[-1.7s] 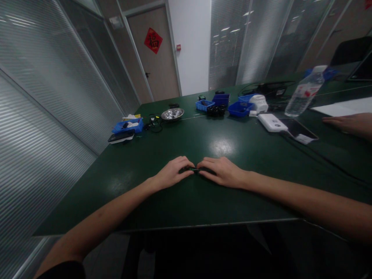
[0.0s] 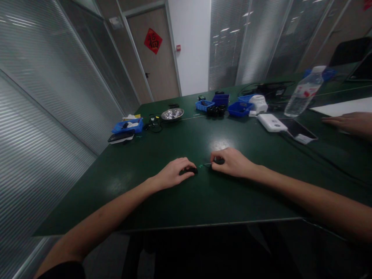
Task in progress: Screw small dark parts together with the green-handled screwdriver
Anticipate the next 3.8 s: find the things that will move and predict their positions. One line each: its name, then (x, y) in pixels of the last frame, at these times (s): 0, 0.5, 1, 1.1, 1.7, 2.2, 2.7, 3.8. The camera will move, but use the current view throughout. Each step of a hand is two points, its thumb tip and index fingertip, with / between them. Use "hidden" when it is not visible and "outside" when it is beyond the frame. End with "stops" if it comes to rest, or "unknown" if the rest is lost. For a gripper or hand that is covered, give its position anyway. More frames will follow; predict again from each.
green-handled screwdriver: (217, 161) (215, 164) (213, 165) stops
small dark part: (189, 170) (190, 171) (190, 171) (190, 171) (188, 171) (107, 156) hidden hidden
left hand: (193, 175)/(197, 170) (193, 176)/(196, 171) (193, 176)/(196, 172) (193, 176)/(197, 173) (188, 173)/(194, 170) (110, 157)/(112, 154) (100, 158)/(101, 157) (99, 159)/(100, 158)
right hand: (213, 164)/(212, 164) (211, 168)/(211, 167) (210, 169)/(209, 168) (210, 169)/(209, 168) (207, 171)/(206, 169) stops

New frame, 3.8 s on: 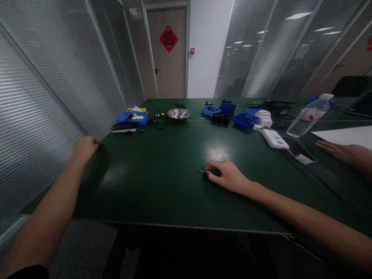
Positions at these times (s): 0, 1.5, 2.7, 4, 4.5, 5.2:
left hand: (100, 146)/(100, 145) (184, 173)/(186, 167) (187, 175)/(188, 171) stops
right hand: (209, 174)/(207, 173) (208, 172)/(204, 166) (207, 174)/(201, 169) stops

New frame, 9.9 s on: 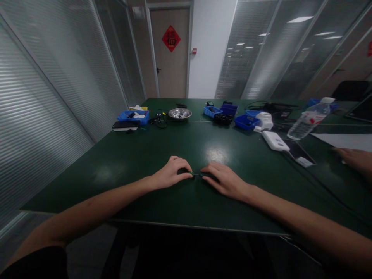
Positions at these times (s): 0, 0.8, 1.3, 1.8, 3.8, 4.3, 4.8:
green-handled screwdriver: (208, 175) (206, 176) (205, 176) (209, 170) stops
small dark part: (185, 172) (191, 177) (191, 176) (190, 174) hidden hidden hidden
left hand: (193, 177)/(192, 174) (193, 172)/(192, 179) (200, 186)/(196, 179) (198, 184)/(200, 167) unknown
right hand: (206, 180)/(202, 175) (203, 180)/(200, 176) (203, 181)/(199, 176) (206, 171)/(203, 167) (209, 169)/(207, 165) stops

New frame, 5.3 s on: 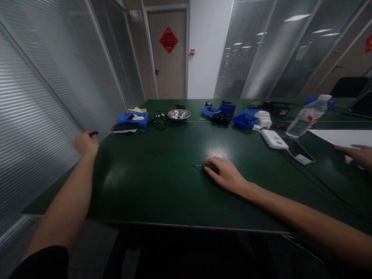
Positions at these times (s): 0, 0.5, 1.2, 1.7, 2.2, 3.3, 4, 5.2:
small dark part: (93, 134) (114, 139) (117, 139) (117, 139) (117, 139) (118, 138) (117, 138) (185, 164)
left hand: (97, 135)/(94, 134) (117, 141)/(116, 138) (120, 140)/(121, 139) (119, 141)/(121, 138) (119, 141)/(122, 137) (119, 141)/(122, 137) (120, 140)/(120, 138) (187, 166)/(193, 165)

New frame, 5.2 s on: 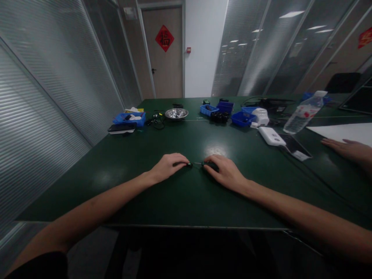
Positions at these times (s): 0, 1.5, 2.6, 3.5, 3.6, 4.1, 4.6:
small dark part: (184, 164) (184, 166) (186, 168) (191, 166) (189, 165) (187, 163) (160, 143)
left hand: (186, 166)/(192, 165) (186, 168)/(190, 166) (188, 171)/(196, 164) (192, 170)/(197, 166) (190, 168)/(195, 165) (188, 166)/(195, 163) (161, 146)/(165, 143)

